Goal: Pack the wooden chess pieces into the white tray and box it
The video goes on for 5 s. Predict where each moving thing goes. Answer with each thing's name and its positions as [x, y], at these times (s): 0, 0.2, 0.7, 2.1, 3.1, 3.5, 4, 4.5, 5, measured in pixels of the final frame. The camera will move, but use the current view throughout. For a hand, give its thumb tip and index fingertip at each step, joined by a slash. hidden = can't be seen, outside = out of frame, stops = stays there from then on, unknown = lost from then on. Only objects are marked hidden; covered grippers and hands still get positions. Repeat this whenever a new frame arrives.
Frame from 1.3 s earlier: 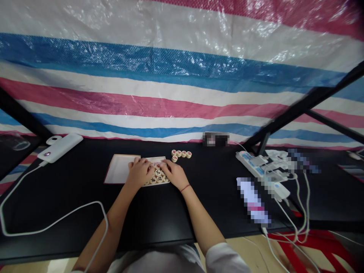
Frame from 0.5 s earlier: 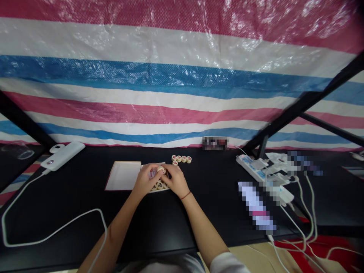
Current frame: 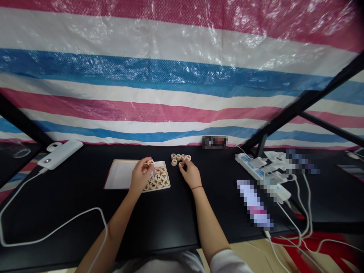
round wooden chess piece: [150, 162] [155, 167] [183, 160] [179, 162] stops
round wooden chess piece: hidden hidden hidden hidden [151, 161] [152, 161] [175, 162] [185, 162] [185, 162]
left hand: [152, 165]/[151, 159] [156, 168]/[158, 164] [157, 170]/[161, 165] [157, 171]/[157, 173] [153, 163]/[150, 160] [153, 165]/[151, 159] [160, 171]/[161, 165] [154, 169]/[156, 166] [152, 168]/[154, 166]
right hand: [182, 166]/[181, 166] [171, 167]/[171, 164] [182, 162]/[181, 157] [161, 171]/[161, 167] [183, 163]/[184, 162] [185, 164]/[186, 162] [175, 166]/[175, 162] [186, 167]/[186, 164] [185, 165]/[186, 164]

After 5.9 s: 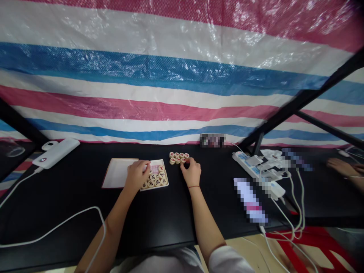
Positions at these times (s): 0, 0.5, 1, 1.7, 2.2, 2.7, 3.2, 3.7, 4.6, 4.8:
left hand: [147, 166]/[151, 165] [147, 170]/[149, 171] [146, 173]/[147, 174] [143, 171]/[145, 171] [142, 168]/[144, 170] [146, 174]/[145, 175] [160, 167]/[159, 170] [163, 164]/[162, 164] [161, 167]/[160, 171] [161, 167]/[161, 169]
right hand: [184, 163]/[186, 162] [161, 167]/[158, 167] [155, 176]/[152, 173] [152, 179]/[149, 175] [154, 179]/[151, 175] [164, 168]/[159, 165] [166, 167]/[160, 164] [164, 169]/[161, 162] [186, 161]/[185, 158] [179, 163]/[177, 160]

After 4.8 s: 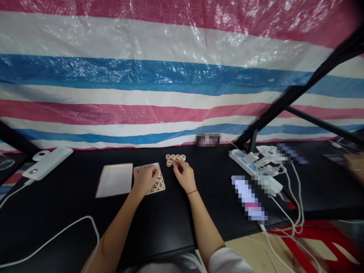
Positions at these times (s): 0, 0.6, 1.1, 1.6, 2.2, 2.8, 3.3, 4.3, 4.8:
round wooden chess piece: [155, 171] [155, 166] [186, 164] stops
round wooden chess piece: hidden hidden hidden hidden hidden hidden hidden [140, 166] [148, 171]
left hand: [157, 171]/[157, 173] [157, 169]/[157, 165] [141, 175]/[142, 168] [132, 172]/[135, 168] [138, 178]/[140, 180] [140, 179]/[141, 182] [142, 175]/[142, 174] [141, 167]/[138, 163] [149, 175]/[148, 168]
right hand: [175, 166]/[173, 163] [173, 168]/[171, 164] [187, 168]/[186, 165] [184, 165]/[186, 162] [160, 171]/[160, 179] [161, 171]/[160, 179] [160, 173]/[158, 173] [175, 166]/[176, 166] [168, 170]/[168, 172]

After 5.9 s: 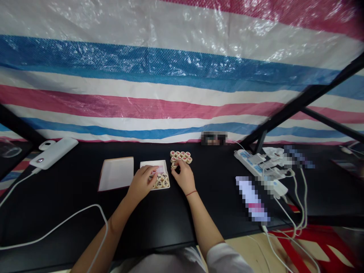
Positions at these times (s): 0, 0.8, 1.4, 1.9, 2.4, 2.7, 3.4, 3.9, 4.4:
round wooden chess piece: hidden hidden hidden hidden [158, 173] [183, 160] [180, 167] [180, 167] hidden
round wooden chess piece: hidden hidden hidden hidden hidden [143, 164] [145, 164] [163, 172] [182, 166]
left hand: [156, 173]/[159, 168] [149, 169]/[153, 167] [152, 175]/[150, 177] [152, 170]/[152, 170] [152, 169]/[152, 168] [146, 163]/[144, 160] [149, 167]/[147, 160] [160, 177]/[162, 167] [159, 186]/[157, 171]
right hand: [175, 168]/[174, 166] [177, 168]/[175, 165] [163, 170]/[162, 172] [159, 174]/[160, 166] [159, 176]/[157, 170] [180, 163]/[180, 160] [180, 167]/[179, 164] [162, 176]/[161, 168] [183, 168]/[183, 166]

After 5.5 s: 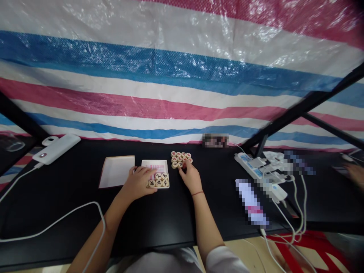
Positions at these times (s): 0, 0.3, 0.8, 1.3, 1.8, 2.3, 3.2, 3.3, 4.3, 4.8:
round wooden chess piece: hidden hidden hidden [160, 172] [187, 167] [186, 167] hidden hidden hidden hidden
round wooden chess piece: hidden hidden hidden hidden [150, 163] [161, 174] [187, 168] stops
left hand: [155, 188]/[156, 171] [160, 182]/[158, 172] [159, 176]/[157, 178] [159, 172]/[158, 169] [152, 167]/[152, 161] [162, 177]/[163, 169] [160, 189]/[164, 174] [160, 189]/[164, 174] [160, 188]/[162, 172] [165, 175]/[162, 175]
right hand: [181, 168]/[182, 168] [171, 168]/[167, 168] [165, 170]/[163, 175] [161, 176]/[160, 170] [187, 170]/[187, 168] [184, 166]/[184, 163] [188, 170]/[187, 165] [188, 170]/[186, 166] [187, 166]/[187, 161] [167, 170]/[165, 179]

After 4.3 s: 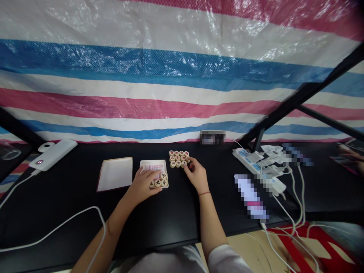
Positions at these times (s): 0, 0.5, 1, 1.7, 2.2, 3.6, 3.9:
round wooden chess piece: hidden hidden [161, 170] [192, 163] [189, 166] hidden hidden
round wooden chess piece: hidden hidden hidden [153, 169] [159, 174] [190, 164] [190, 164]
left hand: [159, 188]/[161, 172] [163, 175]/[161, 175] [160, 171]/[158, 169] [153, 171]/[155, 167] [158, 176]/[159, 171] [157, 186]/[157, 176] [157, 186]/[158, 176]
right hand: [185, 165]/[185, 160] [165, 170]/[163, 179] [164, 176]/[162, 169] [192, 166]/[194, 162] [168, 171]/[169, 168] [189, 167]/[190, 163] [190, 167]/[190, 162]

